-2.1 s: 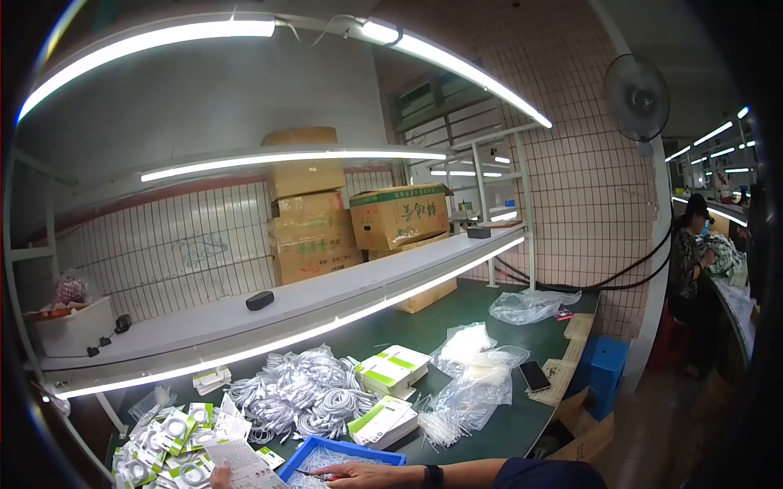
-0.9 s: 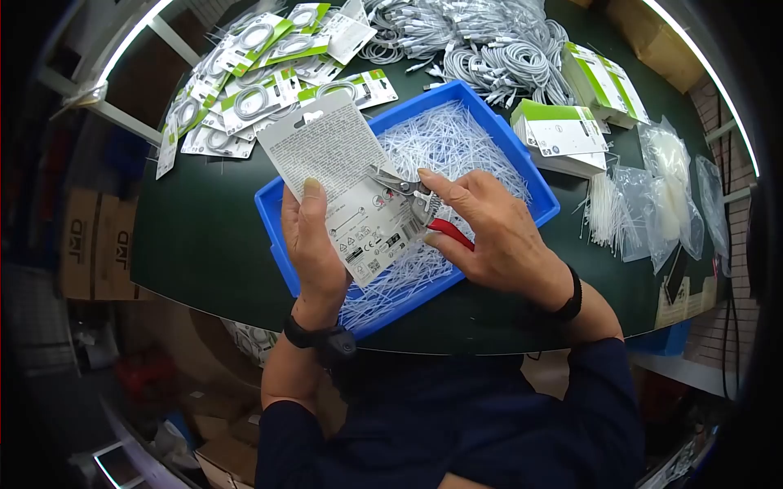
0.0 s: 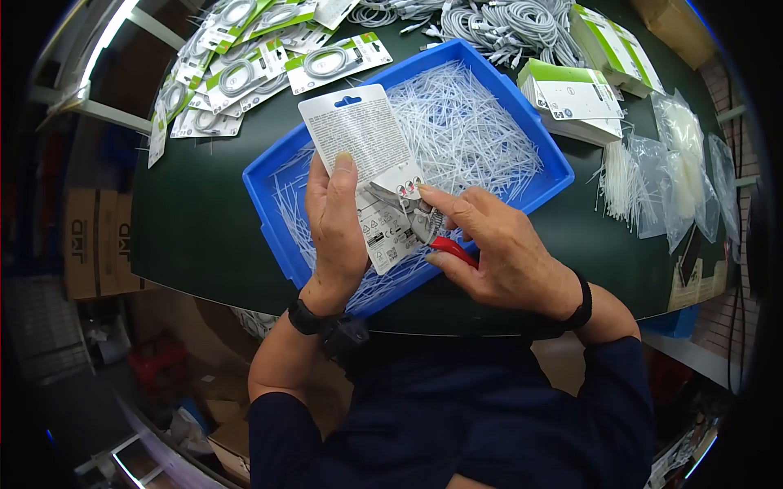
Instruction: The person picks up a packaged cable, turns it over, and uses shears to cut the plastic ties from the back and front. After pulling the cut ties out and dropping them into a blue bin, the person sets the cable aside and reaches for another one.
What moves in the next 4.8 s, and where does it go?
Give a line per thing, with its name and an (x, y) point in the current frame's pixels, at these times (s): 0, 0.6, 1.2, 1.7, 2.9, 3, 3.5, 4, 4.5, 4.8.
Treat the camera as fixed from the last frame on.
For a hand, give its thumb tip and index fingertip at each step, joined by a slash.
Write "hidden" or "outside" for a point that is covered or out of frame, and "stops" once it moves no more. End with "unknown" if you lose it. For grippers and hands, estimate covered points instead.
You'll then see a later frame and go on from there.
red-handled shears: (426, 226) (420, 225) (430, 226) (432, 233) (376, 264) (373, 271) (382, 254) (392, 244) (399, 241) (402, 228)
green-white packaged USB cable: (369, 175) (368, 173) (364, 172) (343, 168) (214, 235) (214, 240) (236, 232) (241, 225) (280, 218) (263, 215)
left hand: (342, 155)/(360, 134) (344, 160)/(360, 133) (337, 157)/(353, 131) (295, 153)/(323, 132) (189, 155)/(227, 203) (193, 153)/(229, 208) (232, 140)/(261, 209) (241, 135)/(272, 200) (270, 134)/(312, 207) (260, 131)/(302, 195)
right hand: (442, 256)/(424, 188) (436, 256)/(416, 189) (445, 258)/(424, 194) (453, 263)/(430, 201) (412, 283)/(371, 224) (408, 293)/(367, 239) (415, 275)/(381, 230) (431, 260)/(382, 215) (441, 254)/(396, 220) (440, 247)/(395, 200)

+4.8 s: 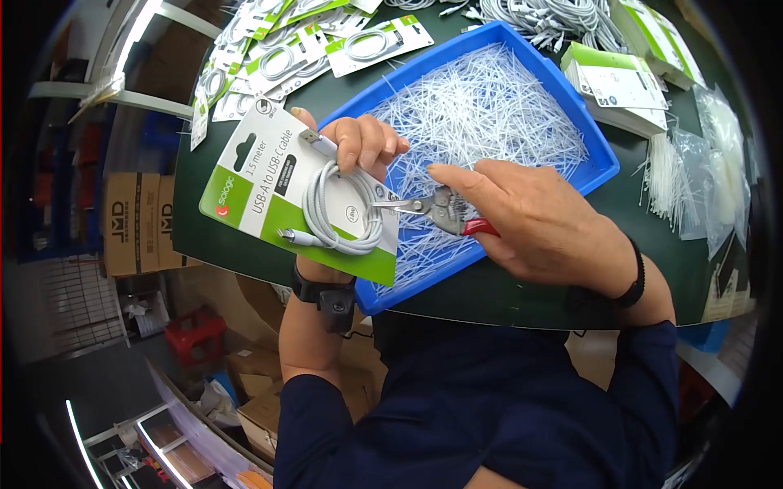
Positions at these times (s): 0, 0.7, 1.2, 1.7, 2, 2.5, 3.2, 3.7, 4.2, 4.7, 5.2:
red-handled shears: (443, 210) (465, 199) (522, 140) (509, 128) (530, 110) (536, 83) (461, 139) (452, 155) (468, 189) (480, 193) (435, 214)
green-white packaged USB cable: (302, 193) (385, 191) (300, 245) (233, 295) hidden hidden hidden hidden hidden hidden hidden
green-white packaged USB cable: (378, 44) (378, 44) (378, 44) (378, 44) (378, 44) (385, 42) (356, 118) (364, 140) (352, 157) (392, 190) (328, 201)
left hand: (299, 113)/(341, 174) (406, 150)/(449, 174) (256, 181)/(331, 232) (179, 270)/(202, 273) (270, 107)/(266, 114) (371, 65)/(374, 35) (317, 104)/(340, 85) (330, 136)/(346, 107) (349, 171)/(346, 140) (376, 190)/(360, 174) (309, 206)/(311, 173)
right hand: (480, 232)/(436, 181) (441, 234)/(438, 187) (488, 201)/(484, 149) (496, 167)/(475, 124) (526, 108)/(484, 106) (551, 63)/(497, 62) (479, 183)/(463, 104) (469, 194)/(450, 123) (472, 213)/(442, 157) (478, 207)/(450, 169) (460, 247)/(430, 189)

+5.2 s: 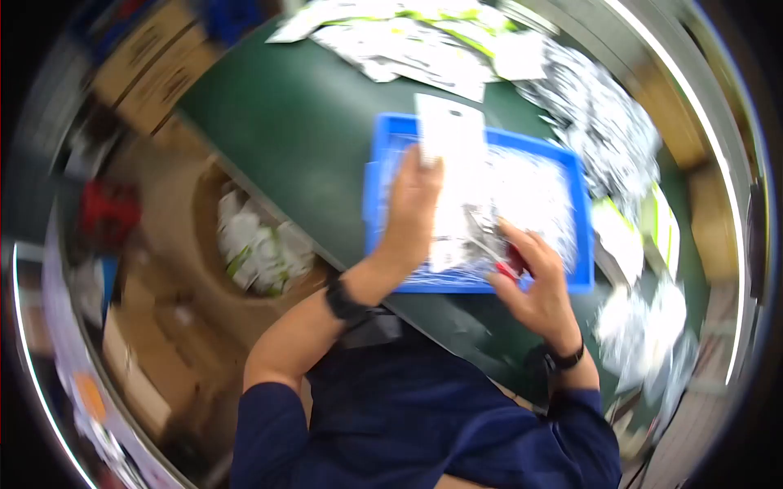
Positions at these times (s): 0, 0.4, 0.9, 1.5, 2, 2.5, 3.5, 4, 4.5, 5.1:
red-handled shears: (494, 244) (498, 232) (501, 238) (505, 256) (499, 257) (495, 252) (577, 252) (472, 249) (464, 259) (504, 237)
green-white packaged USB cable: (454, 181) (482, 175) (502, 181) (481, 171) (473, 173) (472, 172) (497, 131) (410, 139) (422, 151) (430, 178)
left hand: (446, 173)/(450, 151) (465, 149)/(480, 144) (489, 161)/(499, 158) (451, 134)/(477, 142) (445, 139)/(467, 142) (447, 141)/(467, 146) (457, 99)/(474, 111) (429, 72)/(429, 131) (420, 64)/(430, 136) (408, 86)/(442, 146)
right hand: (496, 278)/(503, 226) (494, 269)/(510, 207) (498, 267)/(513, 211) (504, 284)/(518, 233) (497, 288)/(512, 234) (490, 287)/(505, 234) (556, 283)/(585, 232) (477, 287)/(486, 222) (468, 297)/(476, 231) (481, 269)/(505, 209)

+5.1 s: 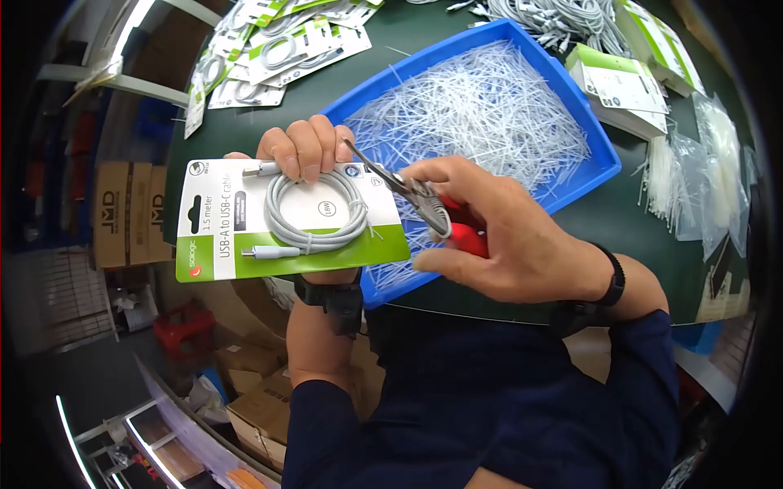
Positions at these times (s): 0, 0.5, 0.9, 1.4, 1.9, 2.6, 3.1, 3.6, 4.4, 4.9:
red-handled shears: (426, 207) (444, 201) (452, 198) (468, 162) (476, 156) (455, 163) (463, 166) (470, 166) (481, 201) (470, 208)
green-white packaged USB cable: (290, 220) (327, 225) (210, 277) hidden hidden hidden hidden hidden hidden hidden
green-white packaged USB cable: (289, 50) (289, 50) (289, 50) (289, 50) (288, 47) (233, 32) (341, 125) (386, 142) (419, 160) (418, 161)
left hand: (227, 149)/(282, 179) (244, 156)/(330, 193) (161, 262)/(198, 256) (168, 285)/(187, 280) (278, 81)/(275, 56) (236, 44)/(226, 26) (296, 125)/(314, 98) (350, 141)/(359, 108) (381, 136)/(407, 125) (382, 142)/(406, 123)
right hand: (422, 257)/(400, 178) (427, 233)/(419, 175) (460, 220)/(434, 170) (465, 205)/(445, 137) (466, 207)/(440, 116) (462, 217)/(438, 127) (478, 213)/(454, 127) (485, 205)/(469, 129) (497, 235)/(479, 168) (488, 248)/(464, 177)

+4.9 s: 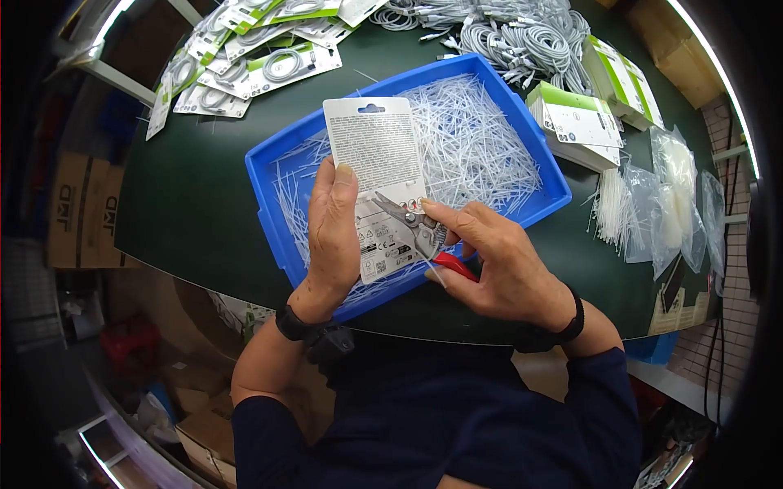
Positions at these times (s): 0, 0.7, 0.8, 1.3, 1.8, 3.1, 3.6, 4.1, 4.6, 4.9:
red-handled shears: (426, 235) (422, 235) (421, 235) (437, 242) (428, 249) (395, 227) (369, 261) (379, 250) (403, 241) (409, 222)
green-white packaged USB cable: (377, 187) (385, 189) (384, 187) (365, 183) (352, 182) (194, 218) (301, 193) (301, 215) (323, 207) (319, 204)
left hand: (346, 166)/(370, 149) (358, 172)/(379, 151) (359, 171)/(380, 150) (330, 160)/(352, 140) (303, 164)/(323, 139) (197, 137)/(230, 166) (203, 127)/(246, 204) (256, 131)/(280, 213) (297, 125)/(315, 210) (298, 123)/(329, 198)
right hand: (441, 272)/(422, 205) (437, 266)/(419, 203) (436, 267)/(418, 204) (451, 272)/(436, 213) (445, 275)/(426, 220) (422, 270)/(390, 185) (401, 291)/(360, 225) (416, 273)/(375, 218) (438, 252)/(401, 217) (445, 245)/(411, 196)

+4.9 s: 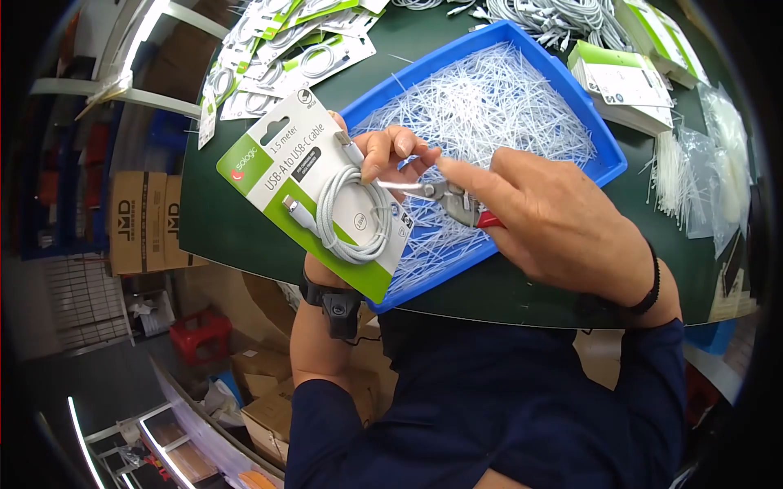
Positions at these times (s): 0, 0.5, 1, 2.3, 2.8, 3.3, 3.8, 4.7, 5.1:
red-handled shears: (450, 200) (462, 185) (468, 195) (482, 196) (510, 182) (516, 131) (505, 114) (517, 104) (481, 129)
green-white packaged USB cable: (318, 194) (381, 218) (391, 214) (417, 205) (394, 201) (234, 293) hidden hidden hidden
green-white packaged USB cable: (325, 61) (325, 61) (325, 61) (325, 61) (325, 61) (325, 61) (325, 61) (312, 55) (295, 86)
left hand: (328, 116)/(365, 184) (341, 145)/(406, 189) (394, 158)/(420, 189) (393, 159)/(432, 175) (345, 160)/(413, 185) (198, 298)/(235, 288) (216, 174)/(221, 177) (311, 64)/(307, 57) (261, 84)/(275, 66)
right hand: (492, 223)/(448, 174) (445, 230)/(442, 166) (444, 217)/(446, 165) (448, 203)/(454, 169) (469, 259)/(461, 197) (505, 185)/(489, 121) (505, 157)/(476, 88) (521, 145)/(487, 78) (489, 181)/(464, 87)

